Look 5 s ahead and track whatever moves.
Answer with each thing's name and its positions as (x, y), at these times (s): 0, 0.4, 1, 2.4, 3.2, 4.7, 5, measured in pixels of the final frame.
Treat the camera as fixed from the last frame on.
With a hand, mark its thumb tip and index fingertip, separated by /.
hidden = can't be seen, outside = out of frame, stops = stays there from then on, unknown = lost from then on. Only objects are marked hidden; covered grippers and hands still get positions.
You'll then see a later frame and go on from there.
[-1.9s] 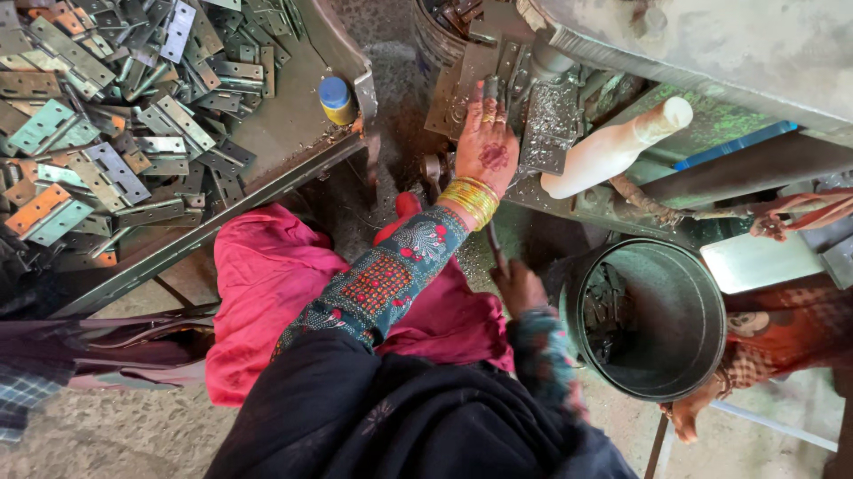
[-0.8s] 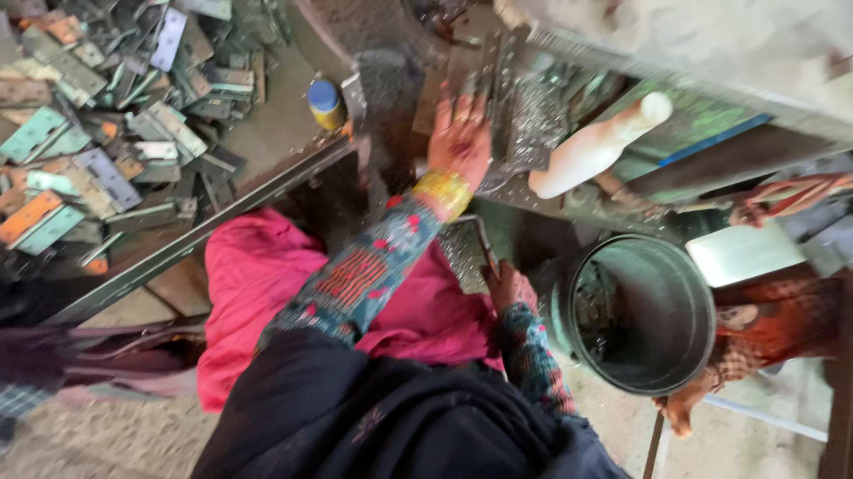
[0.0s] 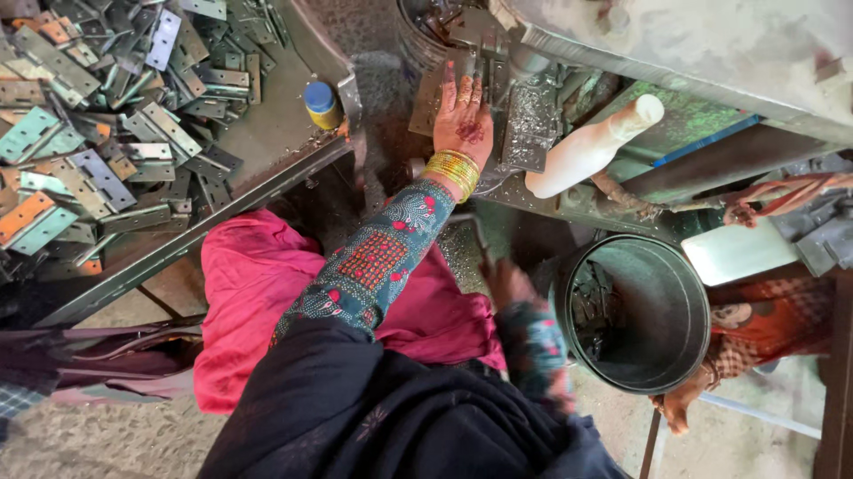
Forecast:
metal press lever handle: (481, 243) (484, 244) (490, 229) (480, 247) (493, 243) (494, 230) (495, 224)
steel hinge: (475, 75) (472, 77) (476, 153) (469, 98) (473, 87) (355, 180) (218, 186)
left hand: (483, 113)/(474, 96) (479, 114)/(472, 90) (471, 194)/(476, 166) (455, 110)/(463, 84) (472, 129)/(468, 94) (355, 198)/(353, 171) (244, 201)/(195, 173)
right hand: (485, 263)/(500, 263) (483, 266)/(492, 263) (507, 247)/(513, 236) (479, 265)/(496, 268) (493, 268)/(508, 271) (522, 250)/(540, 241) (544, 220)/(545, 217)

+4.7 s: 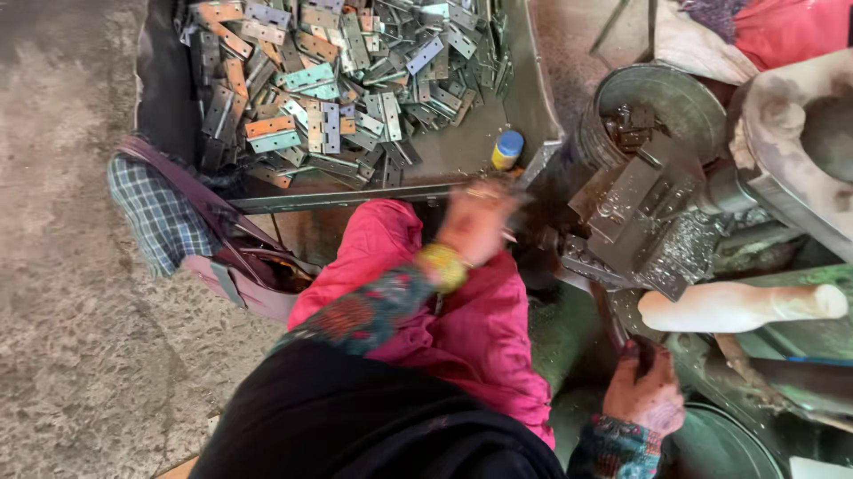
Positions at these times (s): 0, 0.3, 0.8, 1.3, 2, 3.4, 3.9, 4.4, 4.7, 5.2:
metal press lever handle: (606, 313) (621, 306) stops
steel hinge: (513, 206) (404, 157) (403, 156) hidden hidden hidden hidden hidden hidden hidden
steel hinge: hidden hidden hidden hidden hidden hidden (407, 169) (412, 169) (426, 173) (434, 163)
left hand: (504, 220)/(517, 198) (414, 178)/(395, 139) (413, 183)/(399, 146) (402, 161)/(396, 141) (407, 156)/(403, 156) (400, 171)/(388, 150) (411, 177)/(396, 147) (407, 169)/(402, 154) (420, 170)/(424, 168) (423, 175)/(415, 158)
right hand: (627, 345)/(648, 346) (677, 327)/(676, 325) (700, 329)/(693, 323) (695, 329)/(687, 325) (694, 331)/(680, 323) (680, 337)/(681, 331) (695, 343)/(684, 333) stops

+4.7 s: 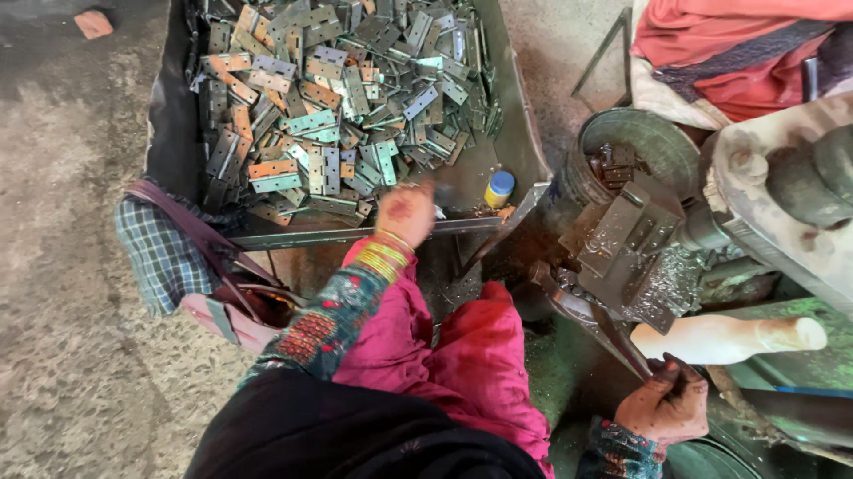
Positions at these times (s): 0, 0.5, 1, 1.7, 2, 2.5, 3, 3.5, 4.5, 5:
metal press lever handle: (610, 333) (612, 329) (611, 330) (611, 333) (609, 336) (603, 352) (605, 355) (588, 355) (574, 352) (572, 352)
steel hinge: (426, 200) (434, 190) (435, 202) (432, 191) (427, 198) (427, 186) (538, 252) (619, 256) (636, 225) (639, 219)
left hand: (421, 197)/(424, 194) (423, 201)/(416, 186) (431, 211)/(426, 190) (426, 200)/(423, 184) (414, 202)/(415, 183) (407, 193)/(410, 172) (514, 244)/(531, 234) (604, 292)/(605, 281) (622, 256)/(628, 228) (627, 253)/(619, 246)
right hand: (679, 363)/(670, 358) (682, 365)/(669, 359) (680, 362)/(670, 358) (677, 366)/(671, 359) (670, 368)/(662, 364) (651, 395)/(642, 391) (637, 394)/(636, 385) (592, 386)/(601, 387) (567, 379)/(579, 390) (561, 381)/(571, 384)

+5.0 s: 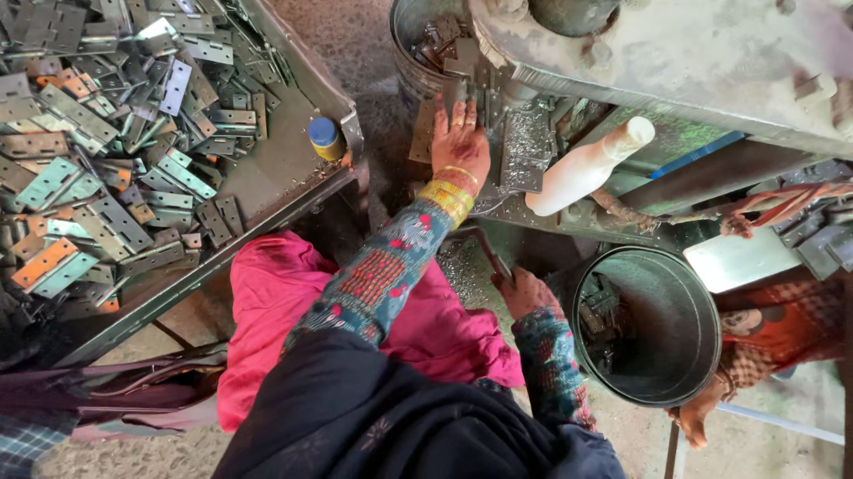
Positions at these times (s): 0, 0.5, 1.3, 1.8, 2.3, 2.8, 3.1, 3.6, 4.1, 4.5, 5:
steel hinge: (469, 98) (467, 93) (457, 111) (465, 179) (475, 158) (470, 154) (472, 138) (468, 123) (464, 131) (472, 124) (465, 106)
left hand: (477, 138)/(470, 134) (476, 130)/(468, 126) (472, 162)/(468, 143) (468, 208)/(470, 187) (487, 196)/(487, 176) (473, 179)/(470, 167) (476, 164)/(472, 147) (473, 154)/(468, 134) (475, 163)/(470, 156) (465, 153)/(460, 135) (476, 144)/(472, 124)
right hand: (492, 282)/(504, 278) (485, 279)/(498, 280) (505, 267)/(521, 256) (516, 252)/(524, 242) (519, 250)/(526, 245) (506, 258)/(517, 249) (497, 267)/(508, 249) (494, 274)/(511, 262) (484, 287)/(499, 291) stops

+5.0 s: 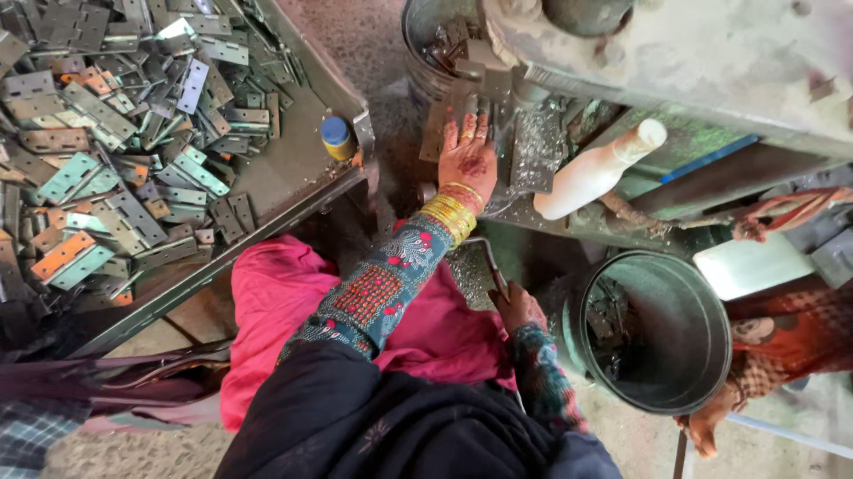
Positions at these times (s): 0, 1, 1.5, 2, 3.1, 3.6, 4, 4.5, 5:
metal press lever handle: (494, 269) (499, 273) (494, 253) (492, 251) (505, 249) (510, 254) (506, 254) (502, 273) (499, 267)
steel hinge: (477, 113) (477, 101) (280, 204) hidden hidden hidden hidden hidden hidden
steel hinge: hidden hidden hidden (265, 122) (447, 194) (478, 172) (483, 157) (483, 144) (485, 130)
left hand: (487, 150)/(484, 131) (497, 146)/(493, 122) (294, 219)/(287, 203) (269, 153)/(263, 142) (429, 205)/(439, 184) (478, 194)/(477, 179) (493, 182)/(495, 184) (473, 157)/(464, 149) (462, 155)/(455, 146)
right hand: (493, 290)/(507, 292) (492, 293)/(507, 296) (525, 257)/(533, 258) (524, 257)/(530, 259) (531, 258)/(537, 257) (522, 266)/(533, 259) (512, 275)/(526, 267) (501, 292)/(518, 281) (498, 296)/(513, 299)

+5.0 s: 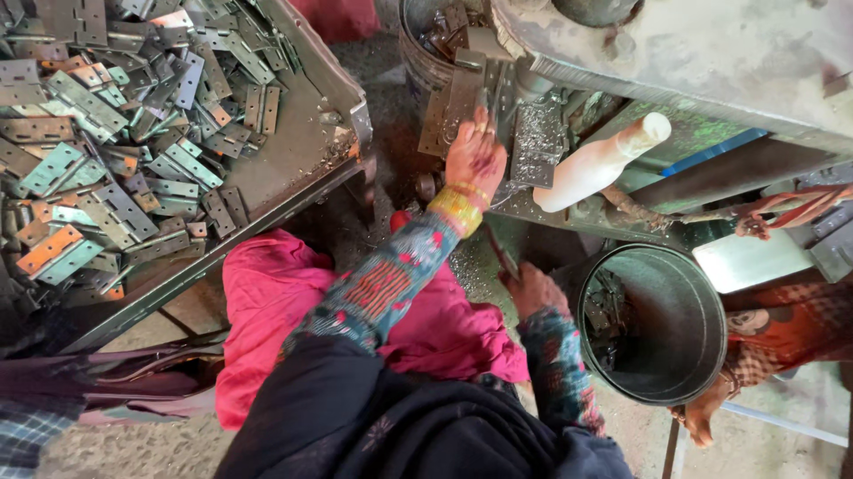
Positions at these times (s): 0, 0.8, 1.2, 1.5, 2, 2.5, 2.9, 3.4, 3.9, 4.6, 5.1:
metal press lever handle: (501, 253) (490, 266) (511, 240) (508, 244) (501, 241) (490, 256) (495, 247) (488, 254) (486, 254) (496, 255) (502, 240)
steel hinge: (488, 112) (486, 90) (483, 167) (495, 124) (480, 129) (480, 117) (483, 104) (476, 111) (470, 105) (451, 125) (234, 130)
left hand: (464, 138)/(456, 128) (488, 126)/(483, 105) (476, 197)/(483, 179) (506, 158)/(507, 142) (483, 167)/(480, 147) (485, 149)/(478, 125) (483, 142)/(478, 125) (481, 145)/(475, 129) (476, 139)/(470, 115) (472, 160)/(468, 137) (248, 151)/(244, 135)
right hand: (500, 282)/(515, 285) (489, 287)/(502, 289) (531, 237)/(548, 220) (528, 235)/(536, 226) (516, 253)/(527, 238) (492, 275)/(507, 280) (491, 270)/(506, 278) (486, 275)/(500, 280) (487, 274)/(501, 279) (497, 276)/(512, 283) (528, 217)/(540, 213)

